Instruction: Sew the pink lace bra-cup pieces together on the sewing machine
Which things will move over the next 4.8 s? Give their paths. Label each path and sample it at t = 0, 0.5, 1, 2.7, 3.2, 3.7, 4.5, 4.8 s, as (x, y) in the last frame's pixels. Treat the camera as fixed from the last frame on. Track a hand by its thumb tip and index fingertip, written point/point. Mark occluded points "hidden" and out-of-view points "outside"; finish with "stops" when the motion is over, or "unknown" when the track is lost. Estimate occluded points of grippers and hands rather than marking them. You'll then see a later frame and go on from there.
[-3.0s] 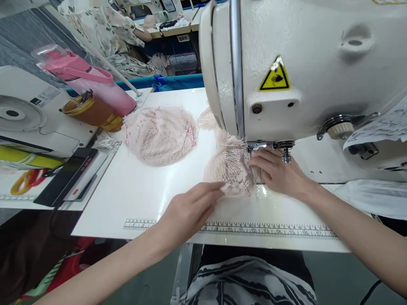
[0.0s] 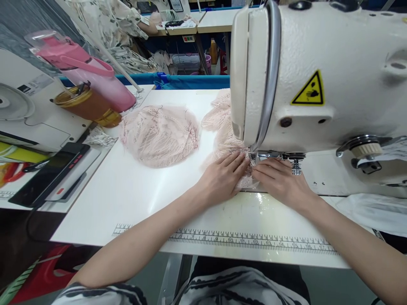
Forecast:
left hand: (243, 181)/(248, 161) (247, 180)/(250, 161) (232, 181)/(250, 169) (244, 179)/(250, 164) (242, 177)/(253, 167) (239, 174)/(248, 165) (242, 180)/(231, 189) (243, 184)/(248, 174)

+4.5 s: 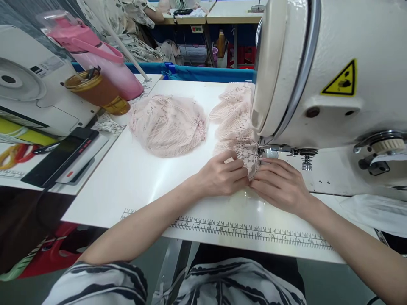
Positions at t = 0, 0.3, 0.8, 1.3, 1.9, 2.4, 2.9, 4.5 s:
pink lace bra-cup piece: (240, 158) (239, 155) (239, 160) (241, 159) (240, 159) (241, 156) (239, 152) (234, 147)
left hand: (250, 174)/(237, 181) (249, 178)/(254, 168) (247, 181)/(259, 162) (247, 179)/(260, 162) (250, 179)/(260, 161) (250, 179)/(261, 160) (253, 178)/(261, 168) (248, 170)/(257, 159)
right hand: (256, 182)/(253, 186) (255, 183)/(251, 187) (255, 183)/(251, 185) (255, 183)/(251, 185) (265, 176)/(257, 180) (272, 172)/(262, 176) (273, 168)/(263, 172) (271, 163)/(260, 165)

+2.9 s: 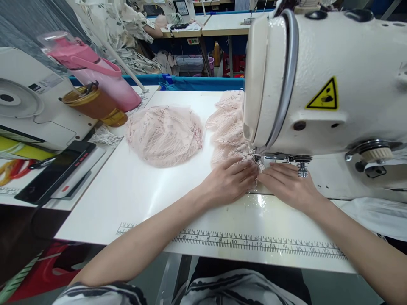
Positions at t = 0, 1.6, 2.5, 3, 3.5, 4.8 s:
pink lace bra-cup piece: (237, 159) (232, 154) (231, 154) (234, 151) stops
left hand: (251, 185)/(259, 175) (246, 177)/(254, 166) (250, 178)/(254, 167) (250, 178)/(256, 164) (249, 178)/(253, 161) (175, 142)/(179, 149)
right hand: (271, 175)/(261, 179) (268, 170)/(258, 171) (265, 169)/(260, 168) (261, 175)/(257, 170) (259, 173)/(256, 166) (269, 170)/(267, 167)

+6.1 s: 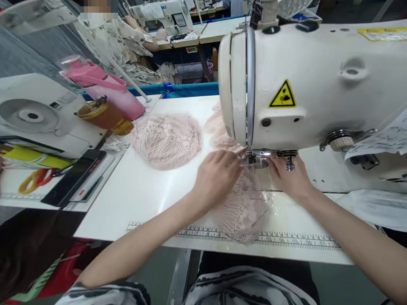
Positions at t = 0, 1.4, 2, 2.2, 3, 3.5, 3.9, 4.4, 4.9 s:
pink lace bra-cup piece: (242, 200) (241, 192) (241, 193) (239, 193) (233, 180) (235, 174) stops
left hand: (244, 168)/(243, 165) (256, 182)/(256, 163) (256, 182)/(256, 162) (257, 181)/(256, 163) (230, 197)/(232, 196) (247, 185)/(243, 192) (244, 181)/(240, 190) (241, 188)/(249, 181) (247, 188)/(251, 179)
right hand: (271, 160)/(266, 162) (269, 166)/(257, 162) (270, 165)/(258, 159) (272, 166)/(260, 165) (257, 198)/(256, 189) (258, 193)/(253, 185) (257, 189)/(253, 190) (259, 186)/(253, 188) (259, 182)/(256, 183)

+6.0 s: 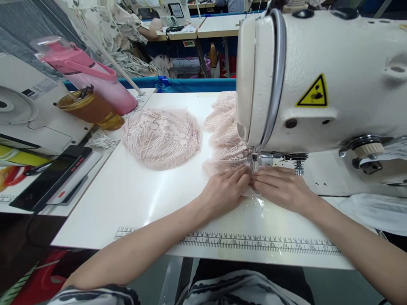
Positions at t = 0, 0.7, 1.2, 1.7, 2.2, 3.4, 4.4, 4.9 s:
pink lace bra-cup piece: (233, 168) (232, 165) (233, 164) (234, 163) (232, 161) (233, 161) stops
left hand: (244, 185)/(249, 181) (241, 179)/(247, 172) (250, 183)/(255, 168) (251, 182)/(256, 169) (250, 180)/(251, 177) (240, 179)/(252, 168) (249, 183)/(254, 166) (250, 183)/(257, 167)
right hand: (260, 184)/(253, 188) (262, 178)/(254, 181) (263, 174)/(256, 174) (269, 168)/(261, 167) unknown

